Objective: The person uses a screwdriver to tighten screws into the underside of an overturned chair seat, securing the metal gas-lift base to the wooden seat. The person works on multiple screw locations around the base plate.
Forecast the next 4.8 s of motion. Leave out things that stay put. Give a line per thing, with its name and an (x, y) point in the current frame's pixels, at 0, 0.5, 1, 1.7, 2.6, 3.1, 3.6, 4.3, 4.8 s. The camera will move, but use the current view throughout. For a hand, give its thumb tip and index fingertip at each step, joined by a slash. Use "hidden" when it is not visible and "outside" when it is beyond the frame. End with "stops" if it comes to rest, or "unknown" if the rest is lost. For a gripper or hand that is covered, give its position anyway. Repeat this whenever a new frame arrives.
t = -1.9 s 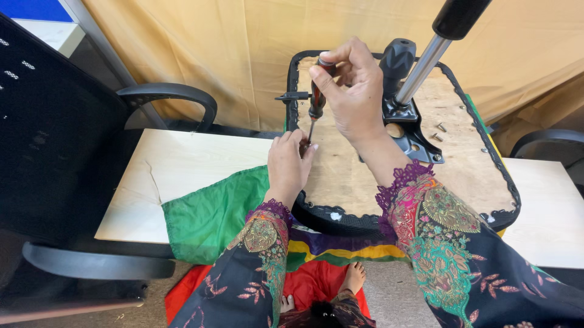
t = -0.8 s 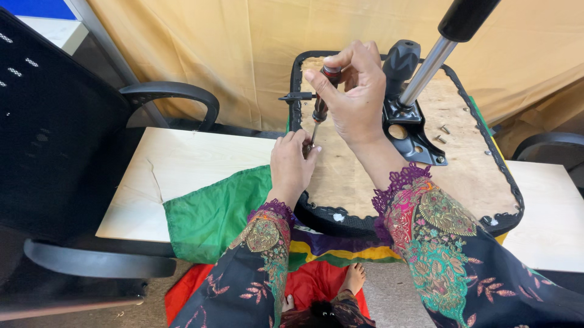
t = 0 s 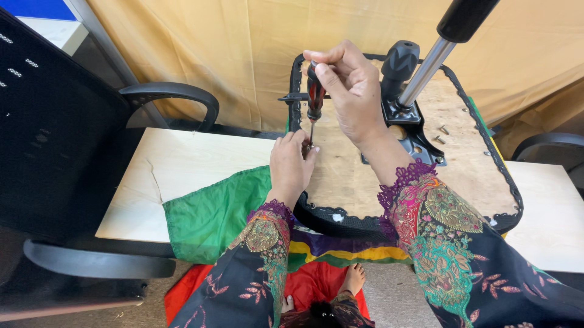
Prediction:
right hand: (319, 70)/(318, 66) (317, 65)/(317, 63) (314, 65)/(322, 69) (312, 72)/(316, 66) (304, 77)/(322, 69) (309, 79)/(330, 71) (319, 68)/(334, 67) (304, 84)/(319, 72) (302, 81)/(319, 71)

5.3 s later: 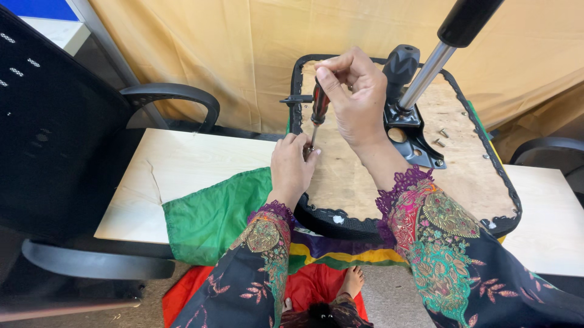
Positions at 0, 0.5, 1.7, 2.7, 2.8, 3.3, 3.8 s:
right hand: (318, 69)/(325, 72) (328, 71)/(332, 68) (321, 77)/(328, 70) (336, 73)/(332, 67) (330, 70)/(327, 65) (329, 72)/(328, 66) (326, 71)/(337, 70)

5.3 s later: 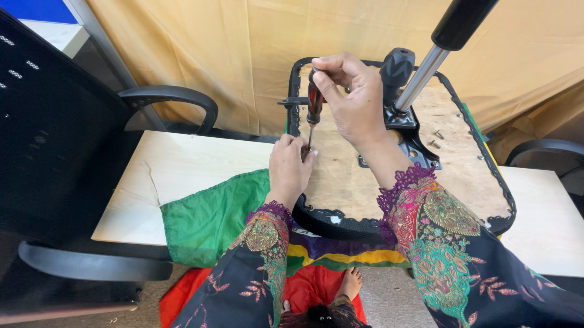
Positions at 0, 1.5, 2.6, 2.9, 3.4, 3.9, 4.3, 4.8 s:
right hand: (314, 76)/(315, 69) (307, 88)/(323, 81) (312, 82)/(330, 82) (321, 79)/(323, 76) (321, 84)/(322, 77) (309, 86)/(326, 84) (312, 84)/(330, 82) (314, 79)/(328, 80)

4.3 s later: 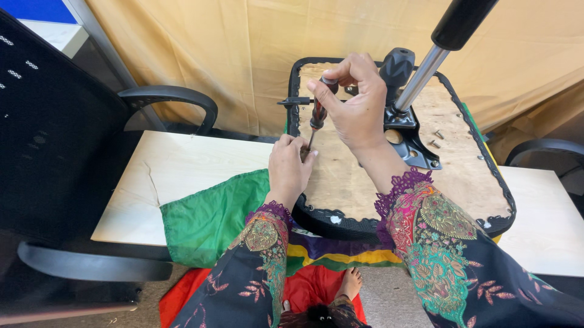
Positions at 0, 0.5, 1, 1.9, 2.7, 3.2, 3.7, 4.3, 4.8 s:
right hand: (313, 84)/(331, 82) (315, 78)/(329, 79) (316, 79)/(326, 77) (322, 84)/(326, 80) (310, 86)/(331, 83) (307, 88)/(328, 81) (315, 81)/(324, 73) (314, 84)/(326, 76) (323, 76)/(328, 74)

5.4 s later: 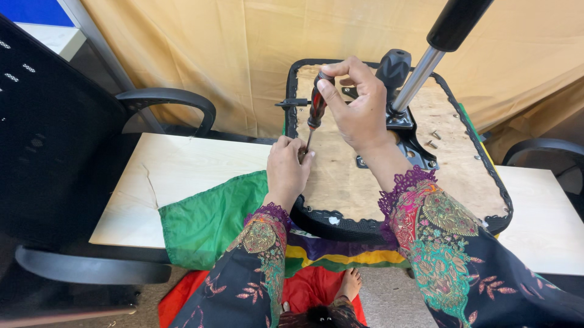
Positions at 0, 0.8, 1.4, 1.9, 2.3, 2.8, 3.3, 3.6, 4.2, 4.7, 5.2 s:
red and black screwdriver: (317, 110) (322, 112) (315, 115) (316, 118) (328, 124) (358, 131) (384, 139) (411, 153) (560, 136) (517, 154) (516, 155)
left hand: (312, 154)/(305, 150) (311, 155)/(305, 151) (311, 154)/(304, 151) (311, 154)/(305, 151) (312, 155)/(305, 151) (309, 158)/(303, 155) (303, 164)/(299, 150) (299, 168)/(294, 148) (307, 176)/(306, 157) (365, 174)/(359, 156) (366, 176)/(360, 158)
right hand: (319, 80)/(325, 75) (316, 90)/(337, 86) (309, 91)/(326, 84) (310, 92)/(328, 86) (315, 100)/(338, 92) (318, 115)/(335, 101) (324, 135)/(325, 115) (327, 148)/(345, 128) (492, 121)/(512, 117) (446, 166)/(459, 160) (423, 150)/(424, 144)

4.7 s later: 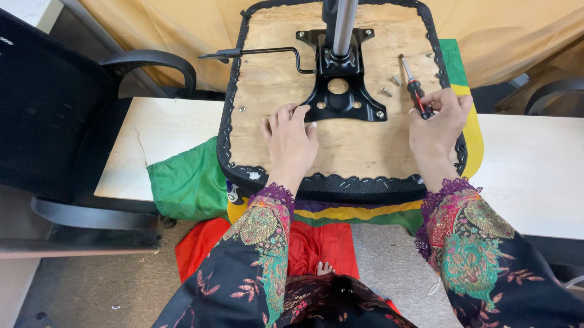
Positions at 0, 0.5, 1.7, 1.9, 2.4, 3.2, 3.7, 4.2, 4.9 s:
red and black screwdriver: (415, 91) (413, 92) (413, 92) (413, 92) (431, 109) outside outside outside outside
small metal screw: (386, 92) (387, 93) (367, 143) (366, 144) (369, 146) (464, 162) (473, 167) (478, 163) (477, 163)
left hand: (314, 126)/(306, 107) (314, 128)/(307, 108) (371, 141)/(364, 139) (370, 143)/(364, 140) (371, 148)/(364, 140) (458, 161)/(457, 155) (469, 171)/(464, 160) (465, 167)/(458, 160) (465, 167)/(457, 161)
right hand: (416, 113)/(427, 105) (390, 96)/(392, 89) (386, 150)/(387, 138) (416, 125)/(431, 116) (430, 116)/(444, 108) outside outside outside (573, 105)/outside

